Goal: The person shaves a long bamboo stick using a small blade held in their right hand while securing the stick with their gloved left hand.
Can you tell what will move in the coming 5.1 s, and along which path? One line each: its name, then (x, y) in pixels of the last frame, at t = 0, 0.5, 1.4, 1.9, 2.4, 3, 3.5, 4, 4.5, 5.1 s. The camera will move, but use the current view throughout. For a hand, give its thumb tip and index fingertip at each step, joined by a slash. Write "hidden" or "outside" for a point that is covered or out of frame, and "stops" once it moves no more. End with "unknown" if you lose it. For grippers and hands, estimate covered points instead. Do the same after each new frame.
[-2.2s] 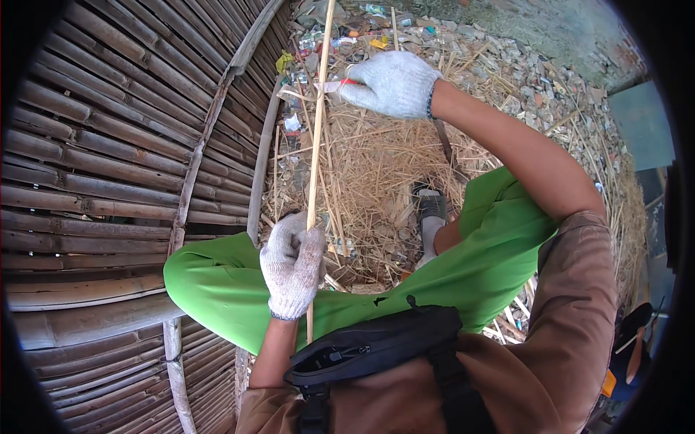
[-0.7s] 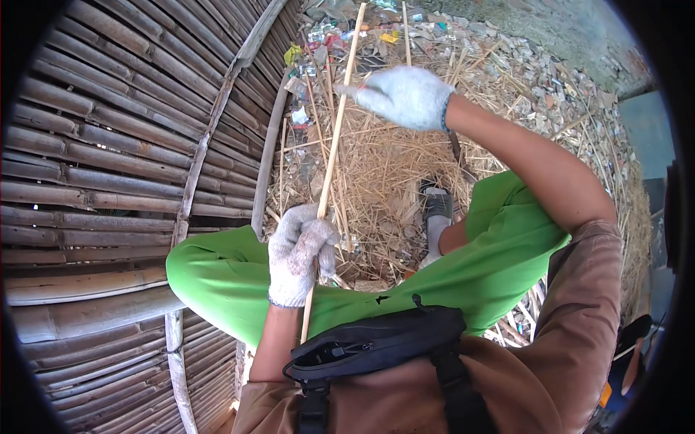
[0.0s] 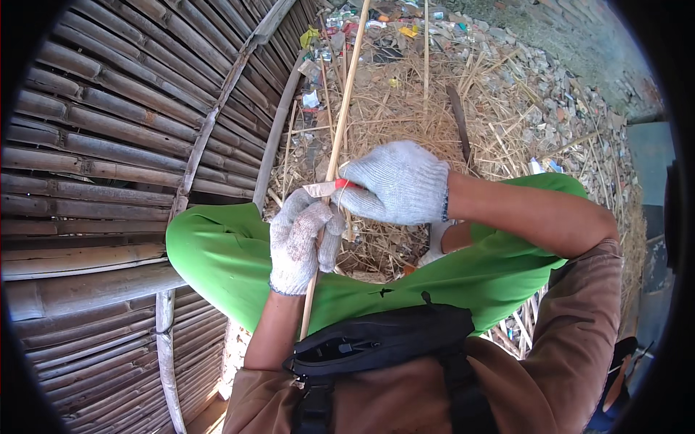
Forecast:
small red-handled knife: (343, 184) (346, 177) (345, 169) (346, 143) (359, 109) (361, 104) (361, 90) (341, 186) (343, 170) (339, 192)
left hand: (321, 204)/(332, 192) (320, 205)/(335, 194) (312, 206)/(328, 198) (311, 205)/(331, 197) (310, 208)/(336, 202) (308, 209)/(335, 198) (306, 214)/(336, 206) (305, 201)/(324, 195) (305, 203)/(333, 191) (304, 201)/(330, 202)
right hand: (343, 192)/(366, 183) (345, 191)/(370, 177) (341, 178)/(363, 170) (346, 162)/(366, 155) (350, 122)/(381, 122) (352, 120)/(382, 125) (358, 102)/(378, 100) (343, 205)/(365, 189) (347, 181)/(365, 168) (342, 211)/(359, 190)

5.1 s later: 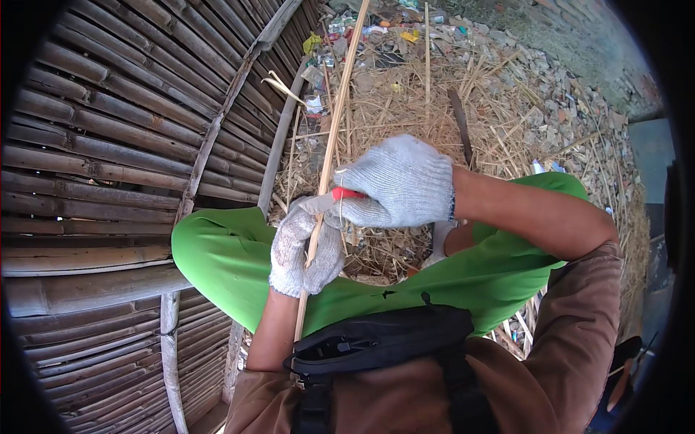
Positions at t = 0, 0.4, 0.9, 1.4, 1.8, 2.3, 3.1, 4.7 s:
long bamboo stick: (327, 170) (336, 160) (333, 154) (339, 146) (330, 152) (343, 153) (355, 145) (339, 151)
small red-handled knife: (341, 194) (375, 48) (366, 68) outside (353, 180) (383, 57) outside (376, 67)
left hand: (307, 203)/(332, 205) (307, 217)/(335, 224) (306, 221)/(330, 225) (316, 216)/(332, 216) (318, 202)/(335, 204) (325, 221)/(341, 221) (332, 226)/(347, 228) (327, 230)/(339, 229)
right hand: (343, 213)/(360, 193) (371, 59)/(387, 55) (365, 80)/(384, 76) outside/(456, 5) (354, 193)/(378, 182) (378, 68)/(403, 70) outside/(444, 14) (375, 78)/(389, 75)

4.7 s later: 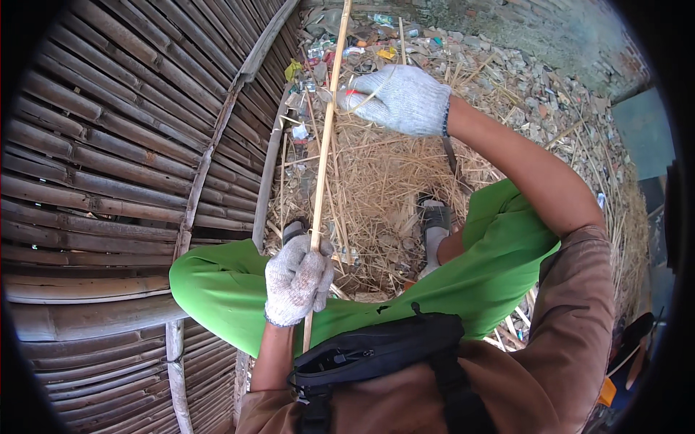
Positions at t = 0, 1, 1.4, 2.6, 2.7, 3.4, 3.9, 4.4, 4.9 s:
long bamboo stick: (321, 177) (318, 172) (318, 174) (310, 196) (310, 195) (315, 184) (330, 158) (330, 130) (378, 135)
small red-handled knife: (350, 92) (376, 35) (330, 194) (326, 222) (326, 220) (333, 107) (380, 44) (354, 40) (411, 32)
left hand: (316, 251)/(328, 250) (314, 249)/(325, 246) (316, 240)/(326, 237) (310, 234)/(318, 231) (309, 235)/(318, 231) (311, 250)/(330, 244) (319, 243)/(336, 244) (329, 141)/(346, 143) (370, 179)/(378, 170)
right hand: (349, 104)/(364, 98) (370, 43)/(379, 42) (331, 204)/(349, 193) (324, 224)/(347, 210) (325, 228)/(346, 212) (328, 124)/(352, 115) (349, 8)/(340, 34) (318, 41)/(344, 63) (381, 23)/(395, 41)

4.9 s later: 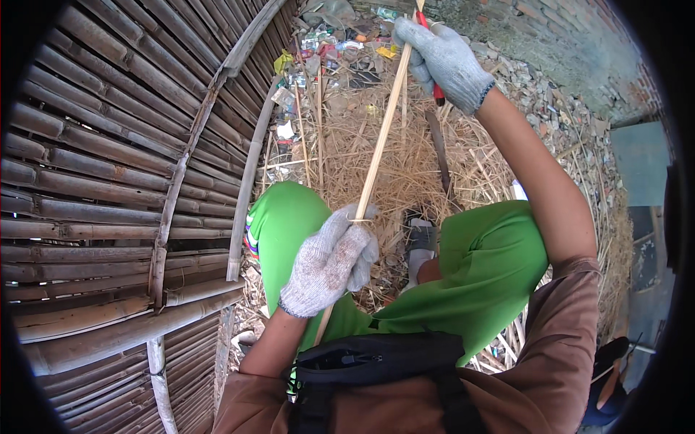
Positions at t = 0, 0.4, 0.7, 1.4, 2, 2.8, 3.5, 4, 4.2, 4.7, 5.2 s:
long bamboo stick: (372, 174) (329, 182) (319, 185) (320, 188) (311, 184) (308, 189) (331, 179) (339, 176) (341, 172) (345, 168) (359, 181)
small red-handled knife: (428, 46) (344, 115) (329, 206) (345, 119) (329, 199) (354, 112) (361, 120) (371, 110) (394, 51) (383, 80) (443, 49)
left hand: (359, 228)/(369, 211) (324, 236)/(336, 223) (317, 239)/(328, 229) (323, 235)/(329, 225) (318, 233)/(326, 241) (312, 241)/(320, 231) (326, 250)/(332, 240) (332, 251)/(335, 243) (333, 255)/(335, 245) (337, 255)/(334, 240) (340, 272)/(337, 254)
right hand: (393, 30)/(405, 52) (332, 132)/(359, 118) (324, 225)/(352, 205) (334, 135)/(370, 125) (328, 219)/(351, 199) (347, 125)/(377, 124) (351, 137)/(387, 132) (359, 126)/(395, 122) (380, 63)/(409, 67) (373, 91)/(398, 91) (436, 52)/(440, 60)

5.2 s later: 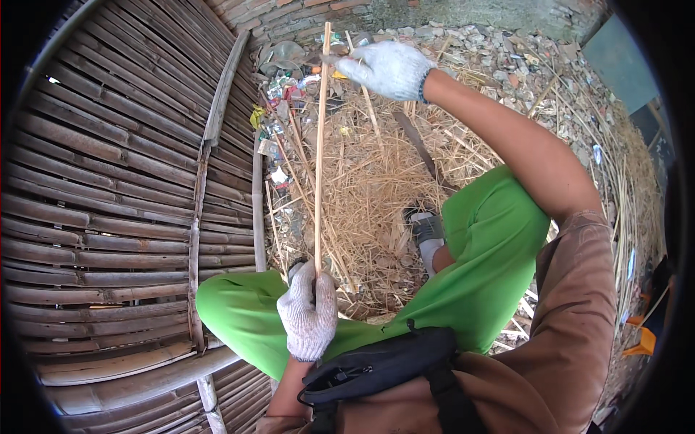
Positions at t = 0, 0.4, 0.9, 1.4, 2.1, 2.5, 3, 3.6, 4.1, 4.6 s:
long bamboo stick: (318, 197) (310, 198) (314, 203) (321, 214) (290, 230) (299, 243) (299, 241) (302, 214) (304, 214) (295, 221)
small red-handled knife: (346, 60) (325, 228) (329, 115) (356, 39) (306, 182) (305, 225) (307, 225) (295, 101) (313, 79) (309, 247)
left hand: (325, 276)/(320, 262) (321, 264)/(311, 248) (321, 286)/(309, 270) (320, 298)/(310, 283) (298, 267)/(305, 252) (304, 267)/(311, 257) (308, 271)/(313, 261) (319, 281)/(323, 270) (319, 275)/(318, 263) (314, 272)/(314, 262)
right hand: (334, 68)/(354, 68) (322, 241)/(349, 228) (320, 128)/(355, 120) (341, 43)/(374, 54) (304, 201)/(323, 185) (306, 236)/(325, 220) (310, 239)/(321, 221) (287, 114)/(314, 101) (303, 96)/(316, 79) (309, 256)/(328, 238)

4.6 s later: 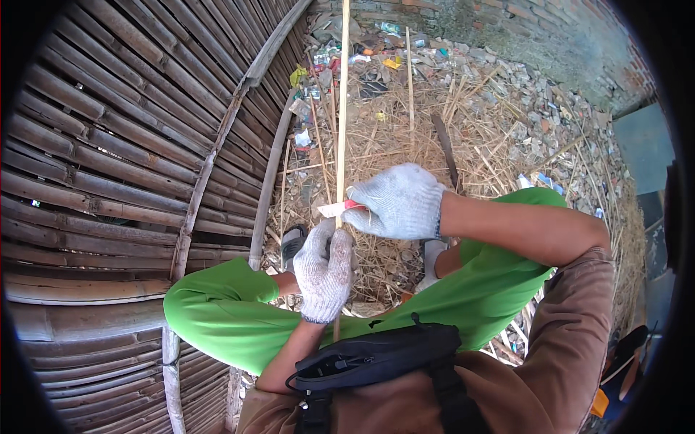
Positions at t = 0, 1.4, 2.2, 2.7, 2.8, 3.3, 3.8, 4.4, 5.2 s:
long bamboo stick: (340, 176) (354, 166) (358, 167) (364, 165) (357, 165) (362, 168) (364, 169) (359, 172) (355, 175)
small red-handled knife: (351, 204) (382, 60) (381, 62) (392, 48) (380, 71) (388, 60) (414, 48) (410, 74) (382, 100)
left hand: (346, 232)/(344, 223) (347, 234)/(354, 242) (353, 244)/(357, 233) (357, 239)/(362, 232) (353, 239)/(357, 233) (357, 248)/(360, 241) (358, 241)/(362, 236) (357, 239)/(350, 229) (355, 239)/(345, 224)
right hand: (352, 212)/(370, 202) (373, 66)/(391, 72) (372, 72)/(400, 78) (386, 53)/(398, 59) (379, 74)/(390, 73) (381, 72)/(396, 70) (402, 50)/(409, 59) (386, 85)/(395, 102) (374, 113)/(381, 109)

